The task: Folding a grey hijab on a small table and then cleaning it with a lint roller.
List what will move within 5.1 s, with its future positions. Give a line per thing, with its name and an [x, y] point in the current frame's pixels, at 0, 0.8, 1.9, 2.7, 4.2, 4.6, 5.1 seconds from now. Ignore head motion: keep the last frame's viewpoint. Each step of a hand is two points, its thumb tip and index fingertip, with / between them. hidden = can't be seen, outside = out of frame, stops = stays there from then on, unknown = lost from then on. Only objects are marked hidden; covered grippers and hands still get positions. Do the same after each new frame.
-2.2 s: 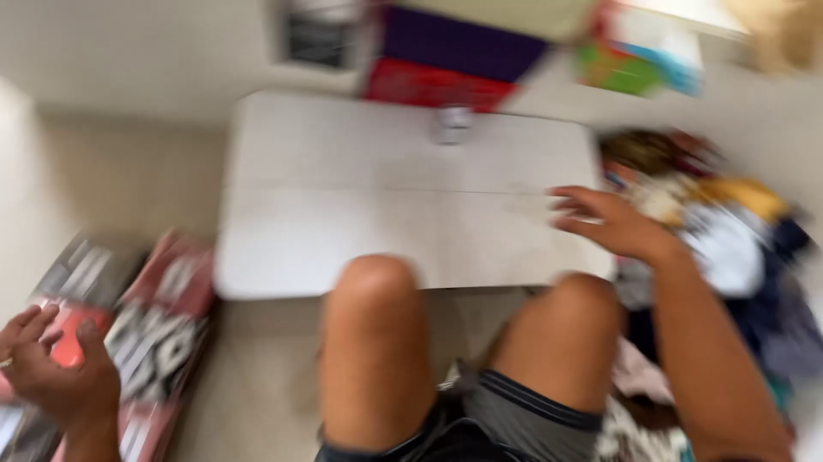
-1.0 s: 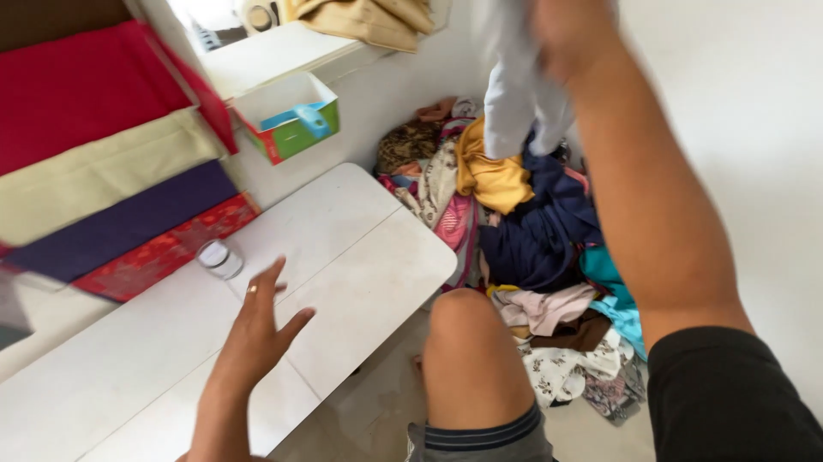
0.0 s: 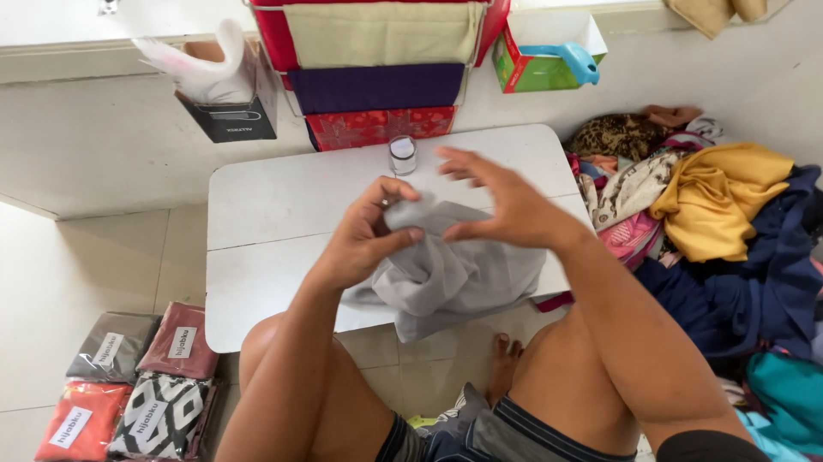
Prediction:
grey hijab: [450, 272] [458, 256] [418, 238] [408, 192] [416, 254] [422, 249] [420, 227]
left hand: [418, 237]/[408, 196] [430, 225]/[435, 209] [252, 163]/[248, 144] [141, 195]/[143, 174] [422, 228]/[422, 238] [431, 230]/[427, 245] [410, 236]/[415, 242]
right hand: [439, 241]/[435, 146] [450, 212]/[448, 202] [508, 216]/[507, 211] unknown

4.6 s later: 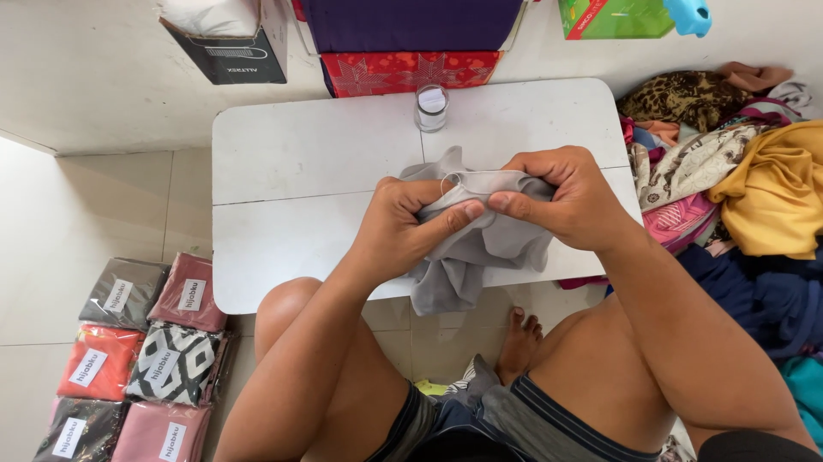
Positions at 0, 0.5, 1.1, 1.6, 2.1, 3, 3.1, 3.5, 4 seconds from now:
grey hijab: [473, 241] [476, 226] [479, 235] [431, 195] [426, 190] [461, 223] [462, 230] [457, 236] [455, 242]
left hand: [477, 208]/[469, 225] [455, 217]/[458, 224] [474, 214]/[464, 200] [335, 103]/[318, 114] [285, 99]/[274, 118] [415, 140]/[422, 144] [449, 157]/[454, 157] [448, 163]/[454, 164] [453, 156]/[450, 157]
right hand: [498, 200]/[501, 204] [498, 212]/[513, 208] [504, 200]/[501, 184] [564, 168]/[563, 165] [696, 88]/[690, 85] [522, 157]/[513, 149] [495, 172]/[487, 160] [477, 165]/[482, 165] [462, 160]/[463, 152]

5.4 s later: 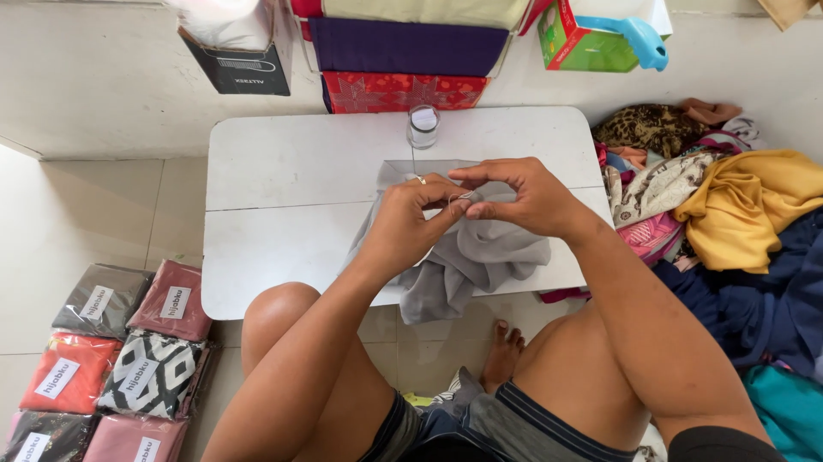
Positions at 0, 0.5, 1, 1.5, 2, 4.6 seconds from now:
grey hijab: [463, 254] [477, 245] [486, 254] [471, 240] [481, 228] [435, 251]
left hand: [464, 204]/[468, 201] [480, 190]/[453, 174] [498, 189]/[483, 178] [470, 191]/[477, 181] [474, 220]/[477, 214] [59, 209]/[39, 176]
right hand: [468, 211]/[453, 171] [490, 166]/[492, 160] [489, 167]/[492, 160] [582, 152]/[593, 147] [646, 112]/[652, 113] [798, 142]/[783, 135]

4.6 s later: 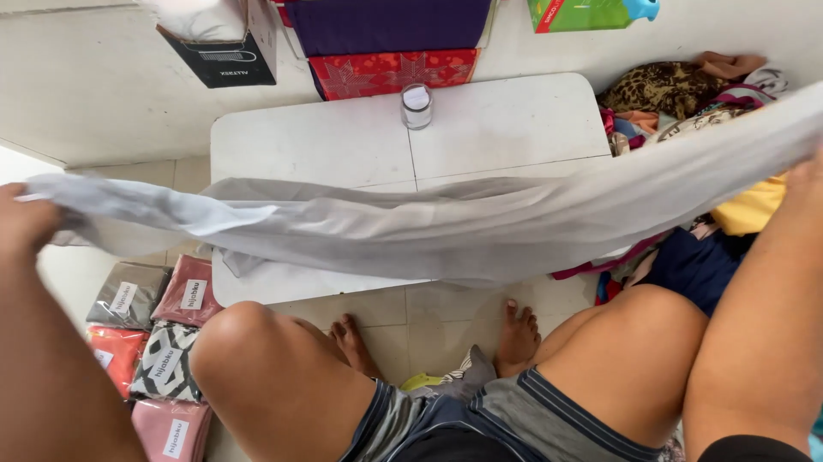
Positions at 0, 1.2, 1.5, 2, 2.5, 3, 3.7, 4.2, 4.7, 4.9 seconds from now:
grey hijab: [424, 231] [360, 231] [355, 225] [343, 233] [352, 232] [373, 231] [383, 232] [388, 231] [420, 224] [414, 218]
left hand: [62, 216]/[41, 185] [497, 190]/[493, 175] [487, 165]/[489, 164] [448, 152]/[448, 146] [470, 166]/[456, 146] [492, 195]/[492, 185] [485, 188]/[482, 182] [498, 206]/[500, 193] [442, 163]/[433, 180] [408, 164]/[374, 185]
right hand: [822, 79]/[807, 72] [527, 151]/[532, 153] [551, 133]/[559, 135] [535, 171]/[535, 165] [622, 69]/[626, 62] [602, 65]/[605, 69] [606, 68]/[616, 53] [613, 65]/[617, 53] [672, 45]/[673, 54] [676, 36]/[667, 42]

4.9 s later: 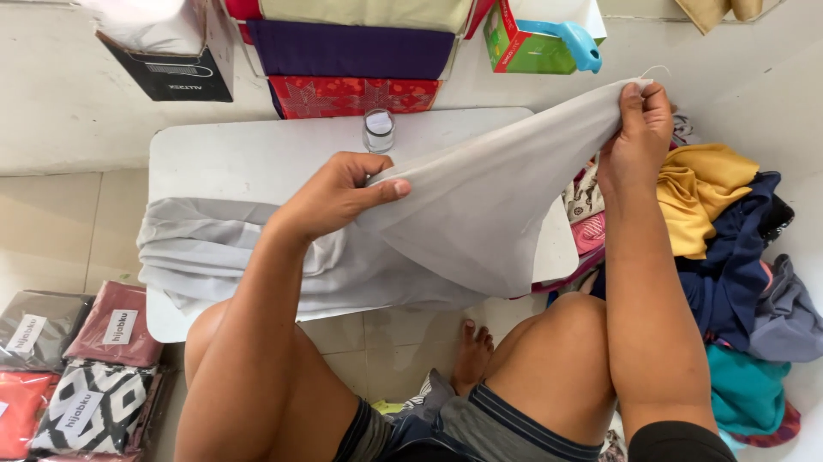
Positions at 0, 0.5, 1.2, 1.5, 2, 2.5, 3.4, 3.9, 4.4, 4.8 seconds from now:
grey hijab: [405, 237] [400, 240] [404, 228] [402, 223] [402, 223] [405, 244] [389, 255] [379, 265] stops
left hand: [406, 186]/[371, 204] [370, 214]/[346, 215] [335, 193]/[322, 191] [310, 152]/[297, 188] [329, 165]/[320, 161] [351, 225]/[346, 221] [387, 195]/[398, 193] [391, 210]/[397, 217] [406, 213]/[398, 215] [415, 218]/[396, 232]
right hand: [634, 86]/[627, 91] [662, 77]/[659, 85] [758, 104]/[731, 91] [740, 93]/[721, 80] [743, 98]/[725, 90] [748, 100]/[734, 84] [451, 213]/[467, 128] [425, 208]/[426, 215] [441, 185]/[439, 201] [470, 182]/[471, 193]

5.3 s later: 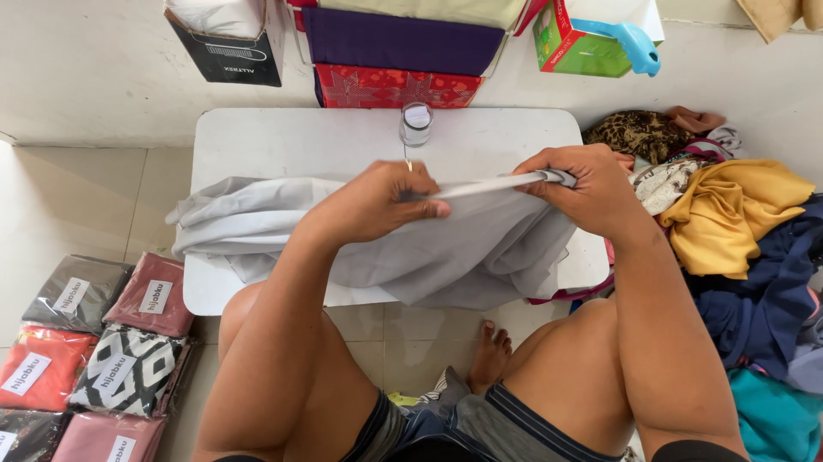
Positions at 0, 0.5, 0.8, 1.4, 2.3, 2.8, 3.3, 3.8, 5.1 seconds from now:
grey hijab: [418, 250] [423, 247] [453, 231] [492, 224] [524, 217] [503, 213] [478, 212] [461, 251] [471, 238]
left hand: [448, 210]/[430, 218] [438, 215]/[397, 216] [414, 233]/[369, 239] [408, 206]/[413, 202] [442, 188]/[414, 207] [357, 201]/[320, 221] [352, 186]/[313, 198] [419, 243]/[420, 224] [449, 184]/[456, 160]
right hand: [520, 183]/[518, 183] [541, 178]/[544, 172] [603, 158]/[594, 136] [642, 125]/[640, 115] [698, 135]/[699, 128] [706, 120]/[708, 119] [642, 168]/[674, 131] [443, 220]/[440, 207] [472, 179]/[476, 166]

